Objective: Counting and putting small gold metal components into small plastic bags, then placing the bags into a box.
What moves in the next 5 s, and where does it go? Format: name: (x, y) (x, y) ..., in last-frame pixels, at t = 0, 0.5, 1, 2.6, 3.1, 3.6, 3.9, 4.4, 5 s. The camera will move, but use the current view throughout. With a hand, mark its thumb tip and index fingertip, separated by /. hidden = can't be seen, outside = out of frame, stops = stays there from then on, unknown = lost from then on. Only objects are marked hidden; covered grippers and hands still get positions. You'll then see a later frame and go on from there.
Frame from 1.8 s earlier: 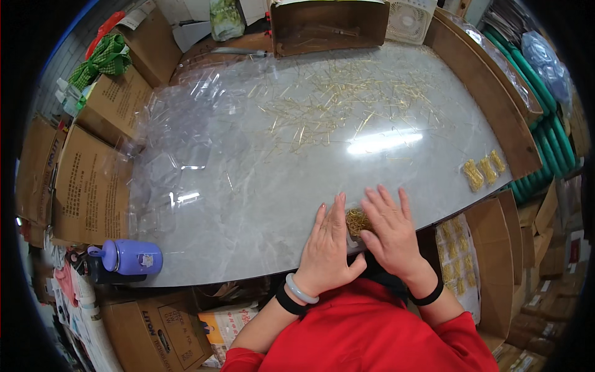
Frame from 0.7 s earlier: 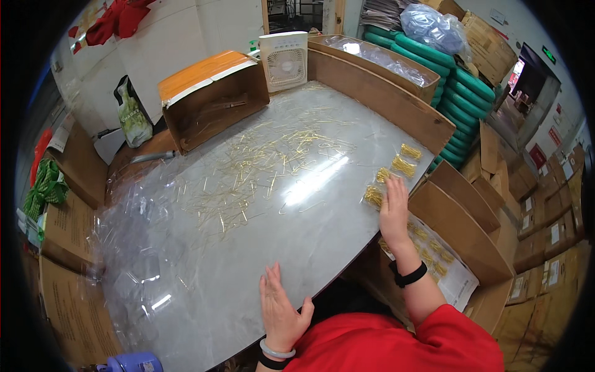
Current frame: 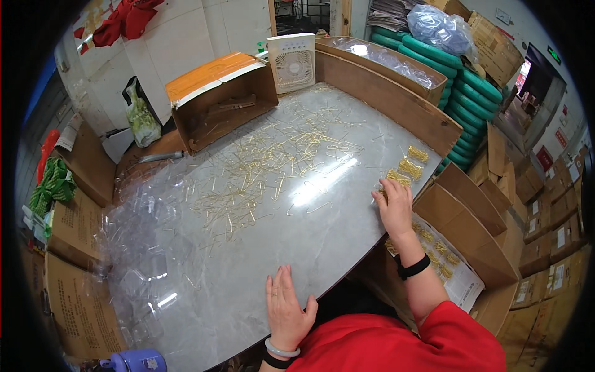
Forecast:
clear plastic pack of gold pins: (384, 193) (362, 221) (361, 219) (361, 240) (359, 236) (351, 242) (344, 240) (339, 238) (337, 283)
clear plastic pack of gold pins: (398, 179) (371, 196) (370, 194) (373, 184) stops
left hand: (310, 297)/(284, 267) (315, 294)/(291, 266) (361, 261)/(343, 225) (359, 256)/(350, 234) (362, 251)/(348, 223) (344, 247)/(346, 226) (335, 245)/(335, 232) (337, 246)/(334, 221) (350, 291)/(338, 272)
right hand: (374, 194)/(382, 180) (351, 227)/(357, 204) (371, 212)/(374, 196) (373, 232)/(363, 223) (368, 225)/(368, 206) (358, 234)/(354, 222) (352, 244)/(345, 226) (347, 251)/(344, 233) (343, 298)/(344, 272)

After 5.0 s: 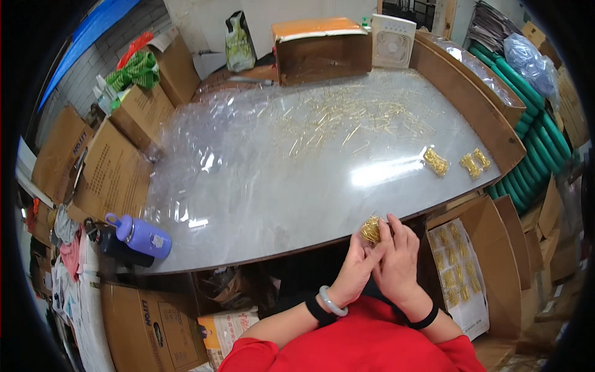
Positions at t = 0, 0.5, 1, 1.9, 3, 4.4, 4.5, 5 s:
clear plastic pack of gold pins: (372, 231) (370, 274) (368, 273) (372, 278) (374, 281) (419, 185) (420, 184) (421, 177)
left hand: (381, 242)/(376, 225) (372, 270)/(377, 258) (368, 266)/(373, 257) (379, 275)/(381, 266) (380, 279)/(380, 266) (372, 241)/(380, 235) (368, 244)/(376, 238) (370, 250)/(376, 245)
right hand: (371, 249)/(384, 220) (383, 265)/(378, 248) (385, 270)/(388, 260) (388, 262)/(382, 258) (384, 266)/(381, 247) (438, 186)/(436, 188) (439, 184)/(436, 188) (437, 174)/(437, 179)

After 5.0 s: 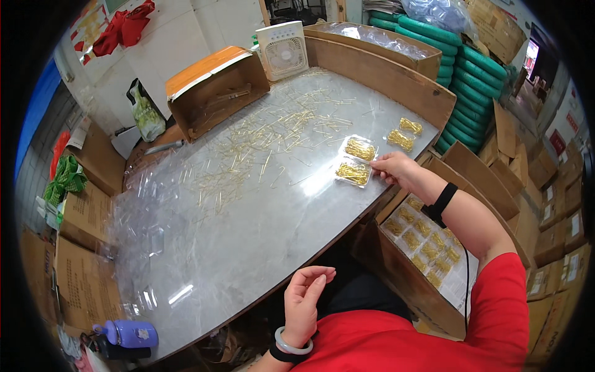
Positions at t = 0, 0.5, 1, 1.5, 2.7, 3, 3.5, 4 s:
clear plastic pack of gold pins: (352, 173) (343, 191) stops
clear plastic pack of gold pins: (360, 149) (339, 163) (336, 161) stops
left hand: (320, 277)/(325, 268) (334, 225)/(327, 189) (340, 211)/(331, 180) (336, 208)/(331, 179) (341, 210)/(323, 185) (344, 209)/(326, 180) (342, 209)/(326, 184) (335, 211)/(328, 176)
right hand: (368, 162)/(371, 167) (354, 174)/(358, 179) (347, 173)/(349, 177) (346, 174)/(349, 176) (346, 170)/(352, 173) (341, 173)/(345, 172) (341, 180)/(343, 177) (353, 160)/(358, 166)

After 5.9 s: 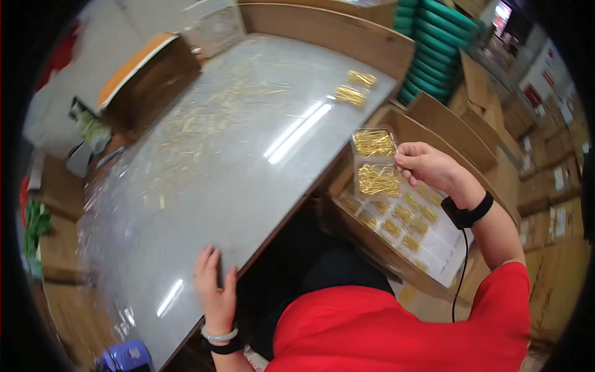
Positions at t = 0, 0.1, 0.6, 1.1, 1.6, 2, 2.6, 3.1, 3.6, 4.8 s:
clear plastic pack of gold pins: (378, 179) (428, 197) (438, 256) (426, 258) (429, 257) (429, 257) hidden hidden hidden hidden
clear plastic pack of gold pins: (374, 142) (427, 163) (446, 236) (437, 240) (439, 239) (439, 239) hidden hidden hidden hidden
left hand: (233, 268)/(220, 249) (222, 272)/(211, 254) (210, 269)/(201, 252) (207, 268)/(197, 251) (207, 266)/(198, 250) (224, 273)/(215, 257) (234, 271)/(221, 257) stops
right hand: (391, 157)/(395, 164) (439, 183)/(442, 190) (447, 251)/(447, 255) (436, 254)/(436, 258) (441, 249)/(442, 259) (507, 196)/(506, 194) (379, 87)/(379, 93) (364, 88)/(367, 96) (365, 94)/(367, 100) (376, 90)/(378, 97)

